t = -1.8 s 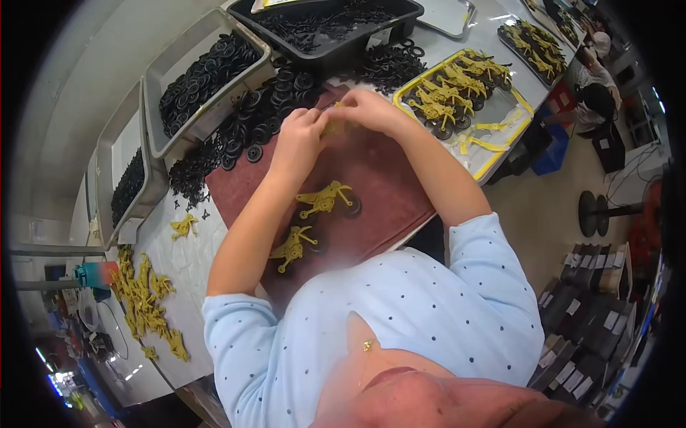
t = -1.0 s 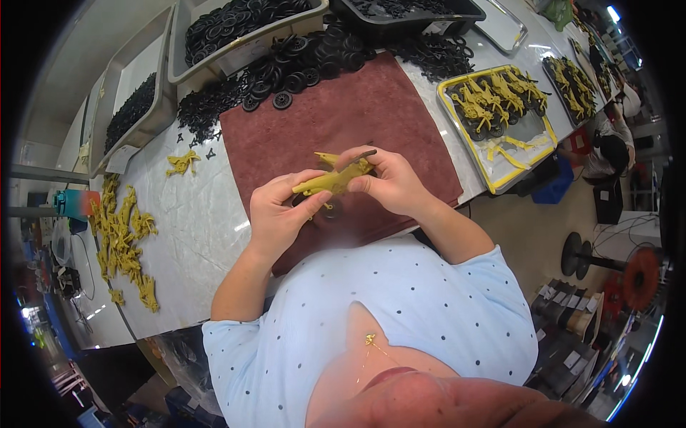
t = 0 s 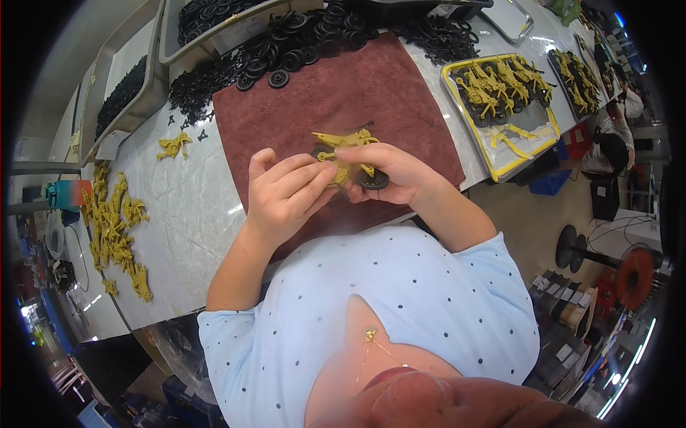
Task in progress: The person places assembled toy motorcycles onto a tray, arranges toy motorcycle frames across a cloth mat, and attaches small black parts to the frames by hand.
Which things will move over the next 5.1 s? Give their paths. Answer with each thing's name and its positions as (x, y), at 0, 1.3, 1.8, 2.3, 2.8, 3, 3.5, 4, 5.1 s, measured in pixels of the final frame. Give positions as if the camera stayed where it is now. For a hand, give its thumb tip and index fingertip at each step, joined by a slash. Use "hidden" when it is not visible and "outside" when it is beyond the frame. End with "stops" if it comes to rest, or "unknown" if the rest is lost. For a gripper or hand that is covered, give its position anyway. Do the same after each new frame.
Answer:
yellow toy motorcycle with black wheels: (347, 171) (332, 171) (335, 171) (344, 182) (352, 187) (352, 185) (348, 191) (338, 179) (338, 173)
left hand: (330, 187)/(331, 170) (324, 178)/(320, 160) (333, 179)/(328, 162) (341, 201)/(338, 174) (341, 204)/(343, 185) (339, 201)/(340, 179) (330, 206)/(330, 184) (313, 191)/(310, 134) (320, 175)/(318, 163)
right hand: (342, 149)/(334, 160) (344, 172)/(352, 163) (352, 174)/(352, 166) (355, 205)/(347, 164) (347, 210)/(349, 174) (348, 203)/(350, 168) (352, 199)/(354, 171) (366, 183)/(356, 185) (351, 183)/(351, 160)

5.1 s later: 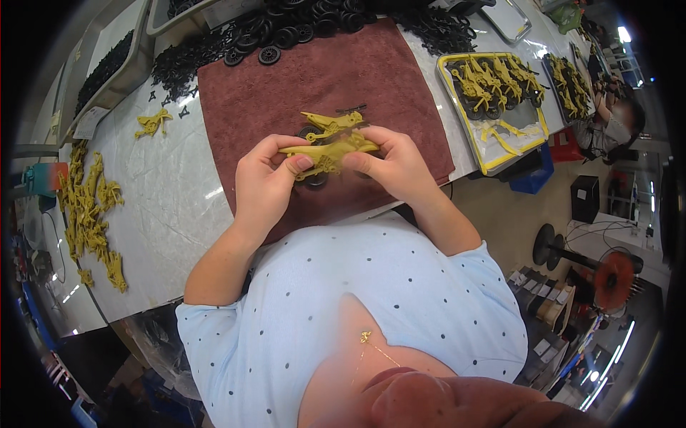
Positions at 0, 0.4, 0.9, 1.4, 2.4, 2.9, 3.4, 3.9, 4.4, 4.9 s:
yellow toy motorcycle with black wheels: (328, 155) (335, 151) (331, 150) (332, 160) (233, 179) (320, 152) (523, 82) (531, 120) (530, 116) (532, 114)
yellow toy motorcycle with black wheels: (332, 125) (332, 125) (332, 125) (332, 125) (333, 123) (336, 127) (536, 78) (532, 111) (531, 105) (532, 104)
yellow toy motorcycle with black wheels: (312, 179) (312, 179) (312, 179) (312, 179) (312, 179) (339, 144) (537, 83) (533, 117) (532, 112) (535, 110)
left hand: (308, 157)/(306, 144) (305, 154)/(305, 143) (303, 153)/(302, 143) (309, 165)/(309, 151) (224, 205)/(213, 168) (315, 174)/(318, 133) (291, 156)/(292, 125) (280, 152)/(289, 133) (272, 149)/(283, 132) (265, 150)/(278, 130)
right hand: (341, 166)/(341, 142) (340, 191)/(338, 166) (342, 186)/(339, 163) (344, 173)/(340, 143) (331, 132)/(346, 111) (324, 152)/(331, 112) (527, 84)/(539, 84) (538, 113)/(546, 122) (540, 110)/(544, 116) (543, 107)/(549, 108)

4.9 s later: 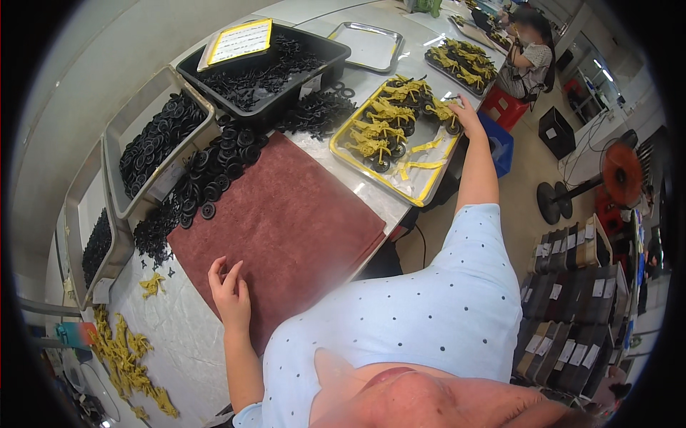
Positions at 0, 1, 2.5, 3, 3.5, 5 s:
left hand: (238, 280)/(239, 263) (239, 289)/(235, 274) (173, 301)/(158, 289) (154, 301)/(141, 293) (130, 336)/(128, 337) (164, 369)/(138, 374)
right hand: (449, 102)/(457, 97) (203, 296)/(182, 272) (278, 236)/(292, 237) (283, 228)/(295, 232) (281, 230)/(293, 231) (264, 251)/(267, 245)

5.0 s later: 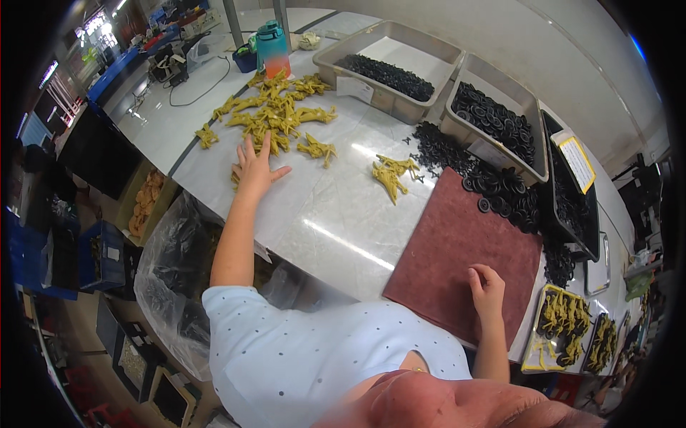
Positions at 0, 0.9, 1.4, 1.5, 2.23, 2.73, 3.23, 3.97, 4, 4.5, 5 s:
pile of yellow motorcycle frames: (272, 112) (274, 130) (287, 147) (292, 156) (307, 166) (304, 162) (306, 167) (321, 171) (321, 171) (320, 170) (316, 162)
left hand: (284, 171)/(265, 137) (240, 157)/(229, 140) (295, 231)/(280, 177) (296, 241)/(286, 183) (261, 85)/(259, 82) (257, 104)/(255, 101) (250, 113)/(247, 118) (313, 99)/(309, 93) (318, 101)/(314, 96) (299, 138)/(302, 114) (306, 227)/(301, 194)
right hand: (476, 270)/(478, 269) (286, 94)/(294, 89) (302, 151)/(305, 138) (306, 165)/(308, 147) (417, 247)/(412, 236) (417, 247)/(408, 234) (432, 262)/(428, 252) (392, 267)/(381, 250) (389, 262)/(377, 245) (403, 232)/(394, 217) (509, 379)/(511, 371)

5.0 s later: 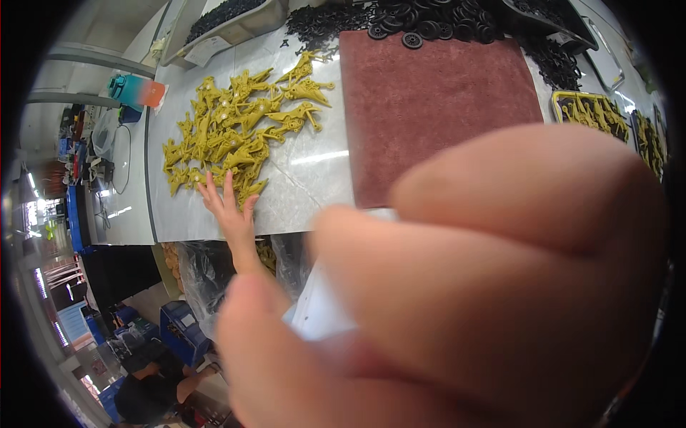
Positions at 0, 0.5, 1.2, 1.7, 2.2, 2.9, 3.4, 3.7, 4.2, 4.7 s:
yellow toy motorcycle frame: (295, 120) (304, 105) (316, 113) (330, 119) (351, 113) (371, 48) (372, 55) (367, 54) (378, 64) (366, 63)
yellow toy motorcycle frame: hidden hidden hidden (322, 89) (341, 104) (391, 137) (386, 147) (352, 100) (307, 88) (307, 88)
yellow toy motorcycle frame: hidden hidden hidden hidden hidden hidden hidden hidden (254, 80) (278, 73)
left hand: (258, 193)/(229, 172) (294, 121)/(292, 96) (318, 122)/(305, 91) (341, 127)/(323, 103) (346, 121)/(337, 94) (384, 145)/(394, 124) (384, 160)/(397, 142) (349, 113)/(351, 87) (283, 94)/(284, 75) (275, 87)/(270, 63)
right hand: (536, 287)/(529, 284) (528, 291)/(514, 273) (380, 115)/(367, 111) (347, 143)/(350, 140) (370, 113)/(365, 124) (395, 47)/(384, 56) (398, 37)/(389, 34) (388, 51)/(383, 43) (401, 81)/(394, 63) (368, 64)/(358, 54)

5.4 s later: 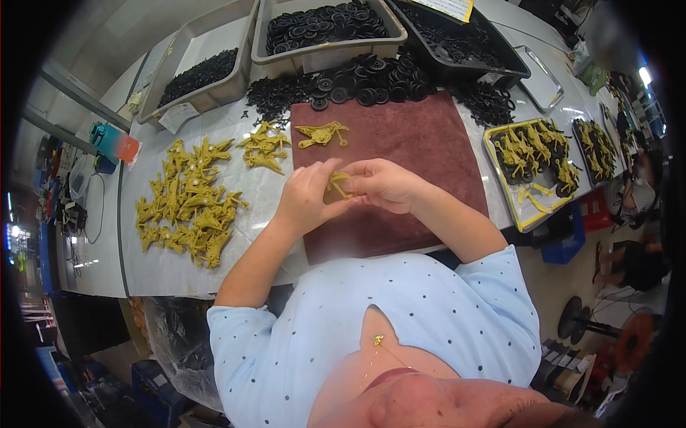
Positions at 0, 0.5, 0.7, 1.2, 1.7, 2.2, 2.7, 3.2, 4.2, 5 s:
yellow toy motorcycle frame: (337, 184) (337, 185) (334, 178) (390, 113) (389, 121) stops
yellow toy motorcycle frame: hidden hidden hidden hidden hidden (221, 147) (211, 135) (327, 151) (448, 114) (436, 119)
left hand: (349, 200)/(339, 163) (352, 199)/(335, 158) (348, 192)/(330, 154) (278, 153)/(265, 125) (231, 156)/(222, 136) (225, 155)/(226, 135) (212, 149)/(198, 130) (343, 189)/(329, 136) (286, 152)/(264, 128) (380, 135)/(385, 115)
right hand: (345, 181)/(335, 179) (346, 188)/(331, 180) (345, 184)/(330, 175) (413, 117)/(406, 117) (406, 126)/(410, 115) (409, 130)/(415, 106) (364, 133)/(361, 124) (338, 164)/(330, 168) (468, 115)/(461, 118) (453, 117)/(465, 115)

